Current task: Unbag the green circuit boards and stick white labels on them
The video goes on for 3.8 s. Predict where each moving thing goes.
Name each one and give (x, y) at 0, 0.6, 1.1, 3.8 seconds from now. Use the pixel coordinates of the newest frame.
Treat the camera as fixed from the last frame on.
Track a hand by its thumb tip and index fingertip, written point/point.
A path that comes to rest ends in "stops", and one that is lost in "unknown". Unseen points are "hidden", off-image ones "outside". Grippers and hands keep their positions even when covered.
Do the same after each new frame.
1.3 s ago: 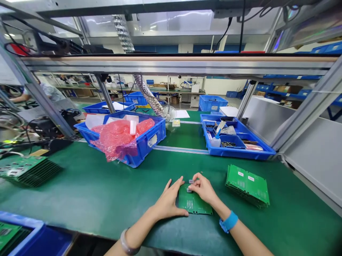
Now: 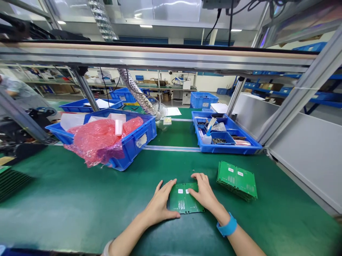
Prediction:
green circuit board: (186, 198) (238, 175) (234, 191) hidden
stack of green circuit boards: (237, 181) (237, 181) (244, 182) (2, 168)
small white label: (180, 191) (233, 167) (229, 184) hidden
small white label: (188, 191) (242, 170) (238, 187) hidden
left hand: (180, 218)/(177, 179) (223, 164)/(211, 157) (231, 187)/(216, 161) outside
right hand: (191, 189)/(189, 181) (246, 169)/(249, 159) (246, 187)/(256, 170) (35, 163)/(36, 170)

